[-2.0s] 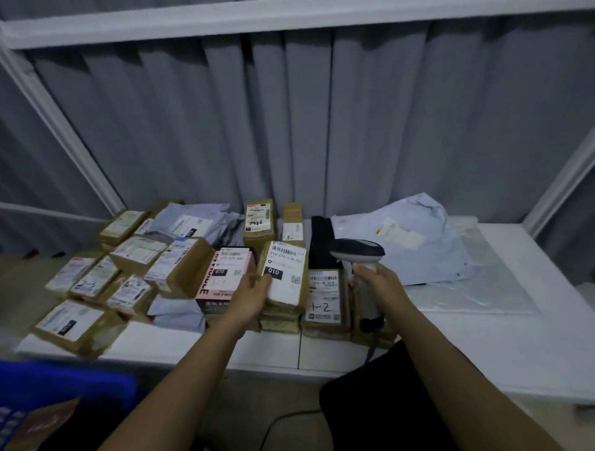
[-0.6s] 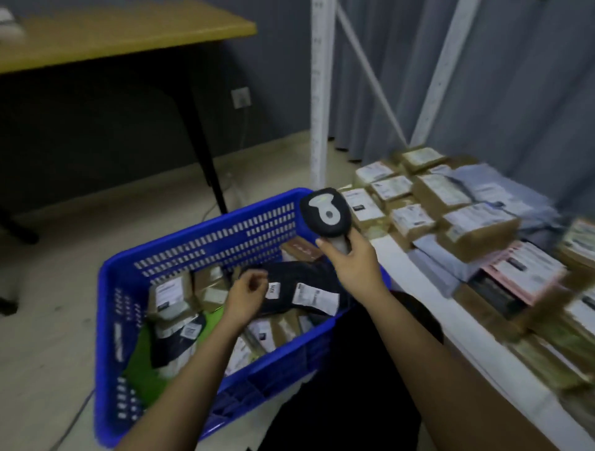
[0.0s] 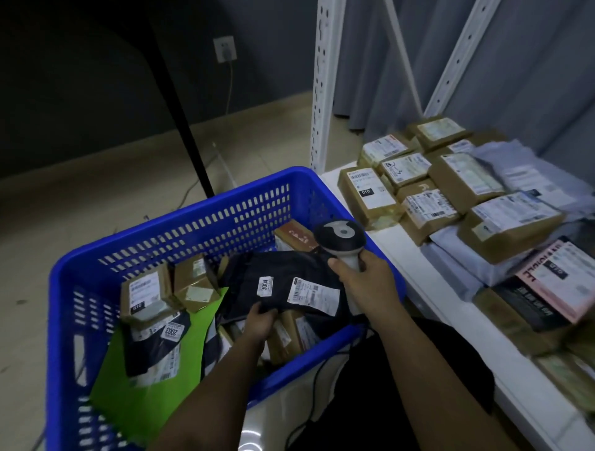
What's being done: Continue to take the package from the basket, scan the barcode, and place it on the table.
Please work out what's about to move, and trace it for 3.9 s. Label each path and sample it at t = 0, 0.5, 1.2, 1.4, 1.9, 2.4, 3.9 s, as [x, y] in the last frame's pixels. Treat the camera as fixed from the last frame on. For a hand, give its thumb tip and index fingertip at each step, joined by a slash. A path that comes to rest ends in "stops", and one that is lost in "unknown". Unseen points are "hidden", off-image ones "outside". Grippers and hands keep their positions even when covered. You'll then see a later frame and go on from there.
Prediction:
handheld barcode scanner: [341, 243] [340, 238] [352, 238] [374, 237] [385, 231] [381, 234] [364, 243]
black mailer bag labeled 3004: [286, 287] [289, 276] [258, 280] [279, 226] [306, 242] [299, 240] [272, 175]
left hand: [276, 312]/[268, 305] [263, 292]/[246, 288] [246, 230]/[229, 194] [247, 215]/[257, 196] [268, 217]/[281, 191] [263, 223]/[276, 192] [251, 185]/[233, 165]
right hand: [332, 257]/[338, 257] [332, 253]/[335, 250] [342, 250]/[347, 243] [350, 248]/[356, 245] [353, 246]/[365, 235] [354, 247]/[366, 234] [335, 261]/[347, 261]

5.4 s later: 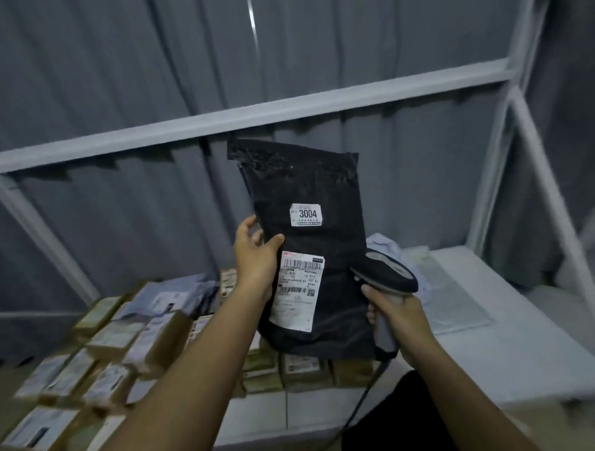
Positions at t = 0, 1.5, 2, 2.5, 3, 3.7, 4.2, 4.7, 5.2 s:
handheld barcode scanner: [385, 278] [277, 299] outside outside outside outside [134, 324] [230, 291] [236, 293]
black mailer bag labeled 3004: [311, 249] [396, 294] stops
cardboard box marked 2-11: outside outside outside outside outside outside outside [172, 337] [177, 331]
left hand: [279, 235]/[261, 215] [220, 302]/[221, 292] outside outside outside outside outside [113, 311]/[123, 321] [153, 341]/[141, 332]
right hand: [361, 287]/[366, 293] [269, 314]/[271, 321] outside outside outside outside [111, 344]/[131, 333] [203, 307]/[214, 298] [205, 302]/[235, 296]

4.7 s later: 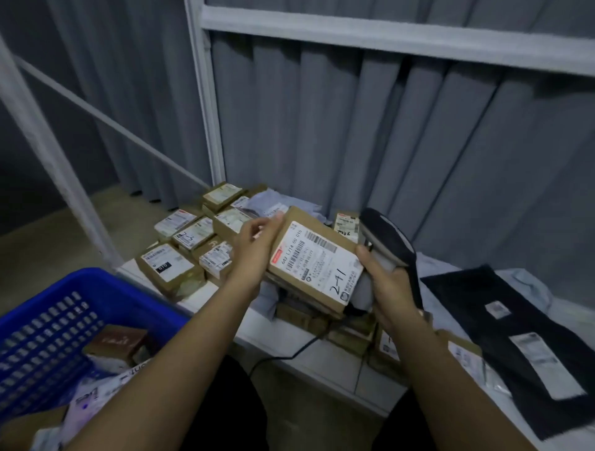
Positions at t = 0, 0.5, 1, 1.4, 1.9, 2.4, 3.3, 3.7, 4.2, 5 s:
handheld barcode scanner: [385, 246] [380, 250] [356, 250] [331, 262] [342, 263] [354, 260] [466, 270] [564, 301] [551, 291] [476, 262]
cardboard box marked 2-11: [314, 261] [313, 255] [289, 247] [272, 253] [274, 257] [273, 256] [316, 253] [444, 246] [417, 261] [406, 264]
left hand: [280, 209]/[274, 220] [290, 253]/[279, 238] [290, 270]/[258, 236] [276, 274]/[234, 229] [280, 277]/[235, 230] [277, 276]/[234, 231] [306, 255]/[295, 247] [439, 241]/[419, 232] [428, 271]/[425, 252] [424, 259]/[421, 253]
right hand: [355, 249]/[359, 244] [356, 245]/[368, 250] [331, 255]/[335, 250] [315, 278]/[320, 282] [319, 286]/[329, 279] [331, 281]/[340, 281] [439, 279]/[444, 286] [527, 300]/[533, 309] [518, 292]/[521, 299] [458, 269]/[456, 272]

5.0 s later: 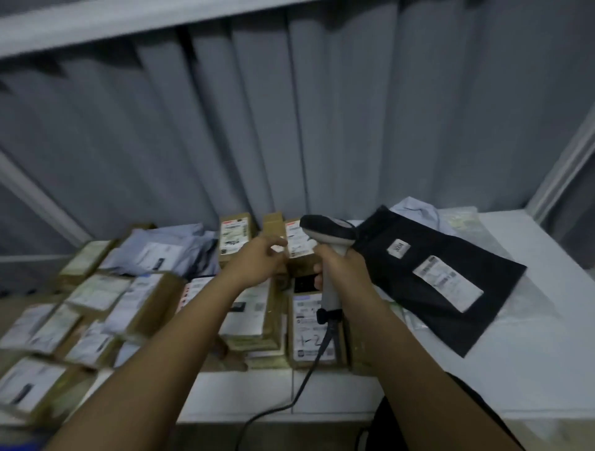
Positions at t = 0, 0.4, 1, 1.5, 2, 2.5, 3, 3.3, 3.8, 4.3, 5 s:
handheld barcode scanner: [329, 235] [138, 336] outside outside outside outside outside [10, 425] [71, 438] [111, 430] outside
left hand: [288, 251]/[288, 242] outside outside outside outside outside outside outside outside outside outside/[34, 434]
right hand: [316, 250]/[315, 256] [106, 374]/[127, 352] outside outside outside outside outside outside outside/[62, 435] outside/[94, 450] outside

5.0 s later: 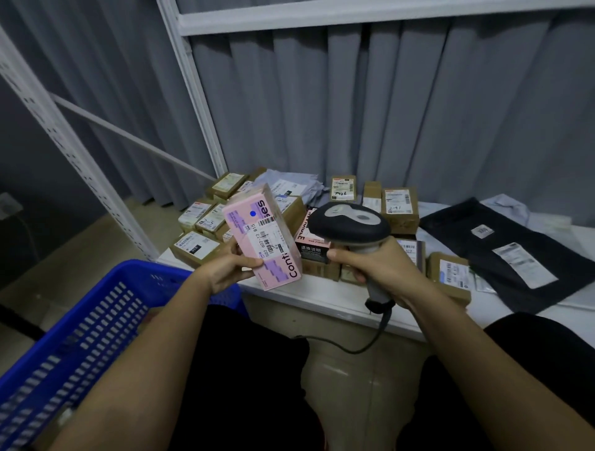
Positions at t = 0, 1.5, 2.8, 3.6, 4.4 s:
handheld barcode scanner: [351, 231] [524, 222] [417, 221] [159, 319] [149, 354]
pink contact lenses box: [263, 237] [425, 208] [423, 229] stops
left hand: [262, 264]/[261, 239] [431, 199]/[428, 193] [350, 227]/[356, 219] [151, 413]/[153, 407] outside
right hand: [329, 253]/[339, 258] [502, 223]/[506, 234] [401, 233]/[400, 234] [160, 342]/[164, 328] [145, 376]/[152, 364]

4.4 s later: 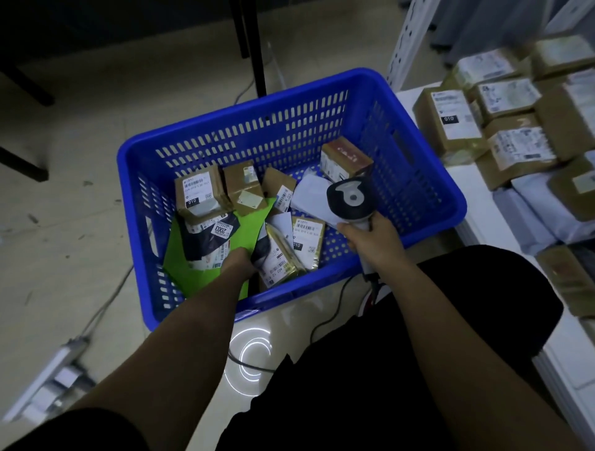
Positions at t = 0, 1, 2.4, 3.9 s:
handheld barcode scanner: [352, 204] [464, 174] [574, 270] outside
green mailer bag: [212, 253] [403, 181] [453, 257] outside
left hand: [264, 262]/[247, 265] [391, 202]/[394, 206] [405, 217]/[356, 198] outside
right hand: [338, 222]/[346, 213] [419, 189]/[437, 183] [525, 291]/[539, 288] outside

